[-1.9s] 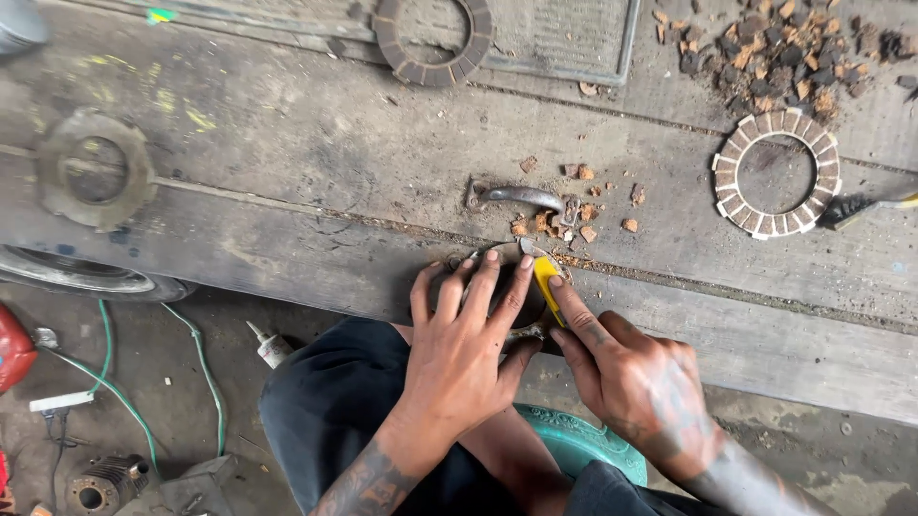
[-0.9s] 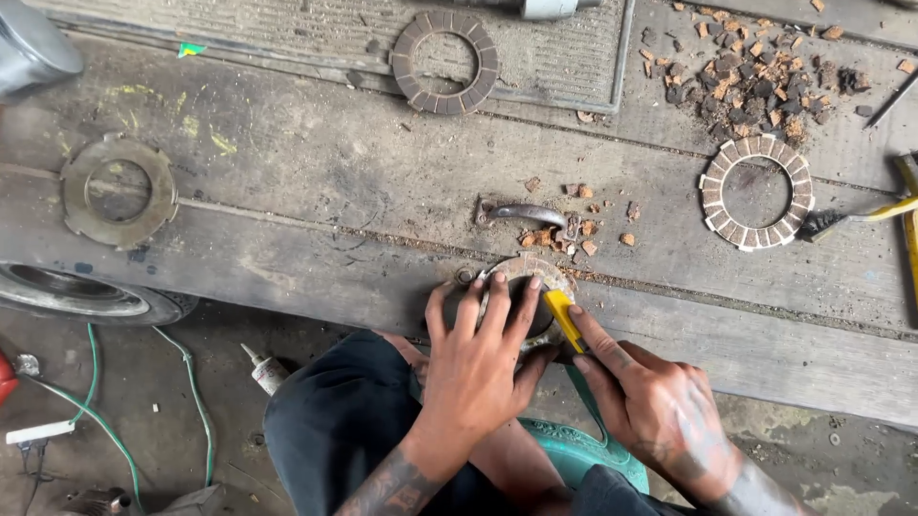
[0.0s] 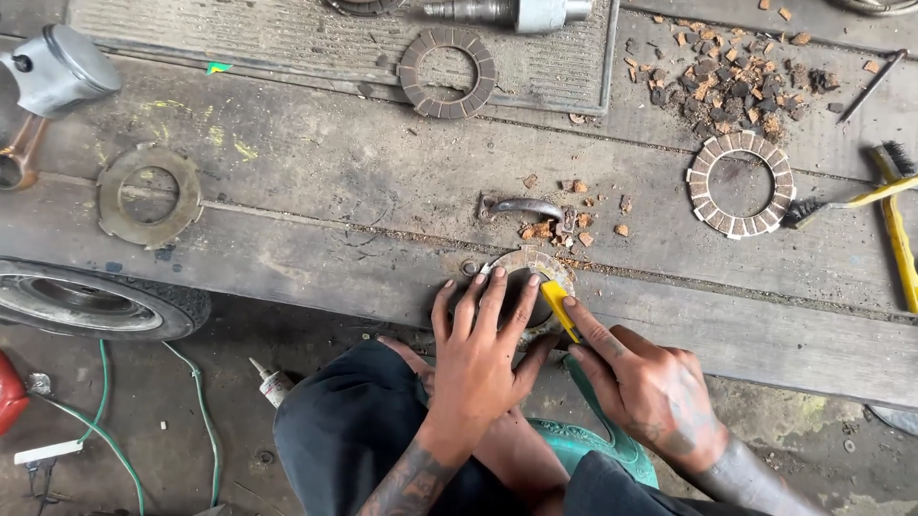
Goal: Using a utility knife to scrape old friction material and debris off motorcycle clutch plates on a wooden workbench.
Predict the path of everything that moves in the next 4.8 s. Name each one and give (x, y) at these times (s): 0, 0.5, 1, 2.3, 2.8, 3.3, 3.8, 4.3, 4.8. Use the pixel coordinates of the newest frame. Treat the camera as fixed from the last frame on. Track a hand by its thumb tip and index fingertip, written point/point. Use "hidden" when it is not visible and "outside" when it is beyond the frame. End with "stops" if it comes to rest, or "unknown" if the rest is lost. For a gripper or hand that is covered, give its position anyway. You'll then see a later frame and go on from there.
scraped metal clutch plate: (522, 297) (524, 294) (526, 294) (526, 285) (528, 290) (526, 288) (527, 280) stops
yellow utility knife: (568, 318) (565, 313) (562, 310) (560, 293) (562, 311) (561, 307) (559, 299) stops
left hand: (551, 338)/(535, 279) (550, 335)/(532, 271) (553, 333)/(530, 269) (555, 323)/(531, 254) (558, 335)/(533, 267) (562, 322)/(526, 264) (552, 323)/(530, 255) stops
right hand: (576, 356)/(570, 298) (574, 347)/(567, 288) (567, 343)/(564, 285) (568, 324)/(563, 273) (567, 348)/(565, 283) (568, 345)/(564, 284) (561, 330)/(562, 270) stops

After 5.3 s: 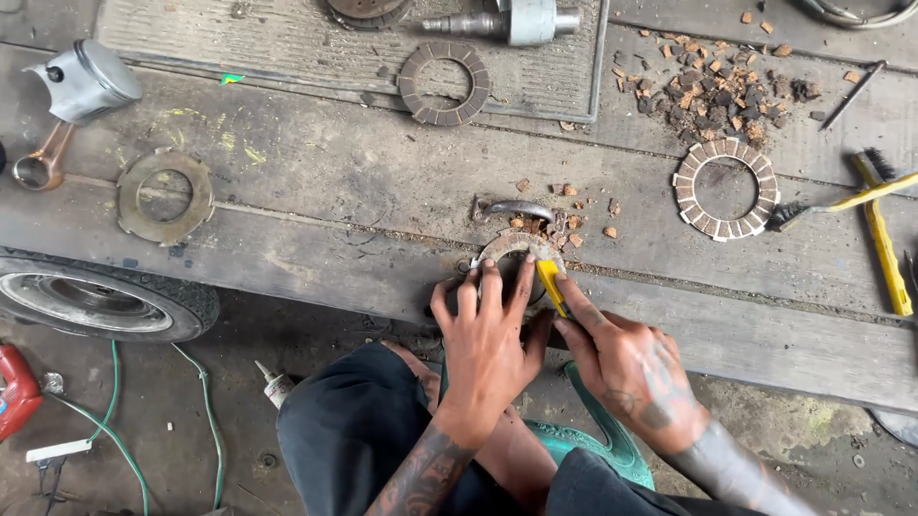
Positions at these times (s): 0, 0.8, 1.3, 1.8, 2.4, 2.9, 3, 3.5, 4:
scraped metal clutch plate: (518, 275) (522, 281) (525, 289) (523, 293) (525, 287) (525, 283) (519, 277) (512, 276) (527, 285)
yellow utility knife: (558, 297) (575, 301) (610, 307) (563, 295) (655, 260) (667, 240) (683, 241) outside outside
yellow-handled wire brush: (848, 204) (848, 204) (848, 204) (848, 204) (848, 204) (848, 204) (848, 204) (848, 204) (879, 193)
left hand: (548, 316)/(530, 255) (554, 317)/(525, 273) (552, 362)/(525, 310) (544, 327)/(532, 263) (541, 314)/(515, 248) (512, 266)/(487, 238) (512, 263)/(490, 235) (515, 254)/(484, 233) (520, 269)/(495, 240)
right hand: (562, 329)/(562, 271) (577, 334)/(580, 276) (619, 335)/(609, 280) (567, 324)/(562, 267) (645, 295)/(679, 229) (666, 262)/(688, 232) (695, 264)/(718, 235) outside (893, 201)/(877, 186)

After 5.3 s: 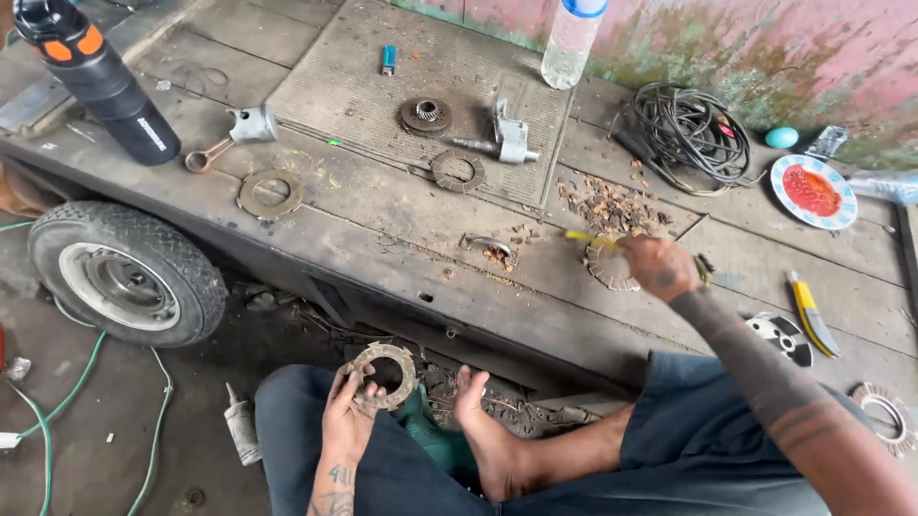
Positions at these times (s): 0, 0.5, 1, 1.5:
scraped metal clutch plate: (383, 376) (391, 381) (396, 387) (388, 403)
yellow-handled wire brush: (610, 244) (534, 296) (511, 264) (470, 321)
left hand: (356, 375)/(357, 371) (369, 374)/(370, 368) (380, 378)/(374, 368) (367, 388)/(374, 383)
right hand: (617, 250)/(623, 241) (560, 300)/(542, 287) (488, 353)/(458, 331) (408, 423)/(413, 433)

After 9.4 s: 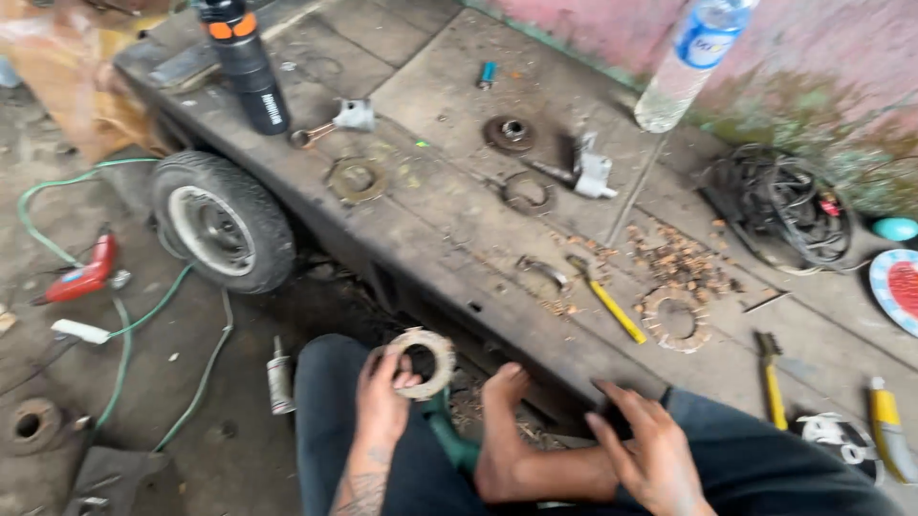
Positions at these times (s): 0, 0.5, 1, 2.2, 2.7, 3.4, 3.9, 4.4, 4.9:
scraped metal clutch plate: (419, 363) (421, 504) (483, 442) (444, 408) (469, 397) (518, 330) stops
yellow-handled wire brush: (608, 301) (608, 301) (608, 301) (608, 301) (608, 301) (610, 295) (615, 270) (577, 332) (578, 319)
left hand: (398, 350)/(399, 356) (392, 483)/(405, 491) (448, 450)/(457, 437) (413, 408)/(419, 413) (444, 402)/(444, 396) (504, 333)/(490, 313) (511, 358)/(482, 312) (542, 368)/(524, 305) (542, 368)/(521, 308)
right hand: (594, 423)/(600, 381) (455, 467)/(452, 481) (509, 408)/(501, 415) outside (665, 317)/(639, 322) (621, 310)/(623, 300) (641, 295)/(639, 284) (587, 329)/(608, 338) (582, 321)/(605, 323)

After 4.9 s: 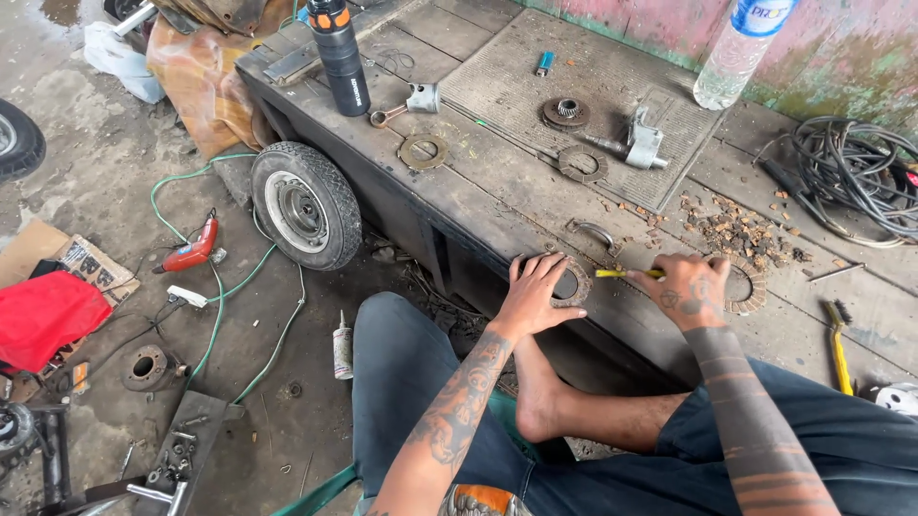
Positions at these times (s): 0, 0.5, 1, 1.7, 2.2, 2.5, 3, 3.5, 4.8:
yellow-handled wire brush: (624, 274) (614, 285) (794, 218) (610, 271) (630, 271) (626, 274) (618, 280) (639, 268) (615, 279)
right hand: (628, 275)/(652, 280) (618, 282)/(637, 286) (798, 219)/(916, 185) (619, 272)/(640, 272) (635, 275)/(649, 273) (633, 274)/(645, 275) (630, 275)/(643, 274) (641, 270)/(653, 267) (614, 279)/(633, 280)

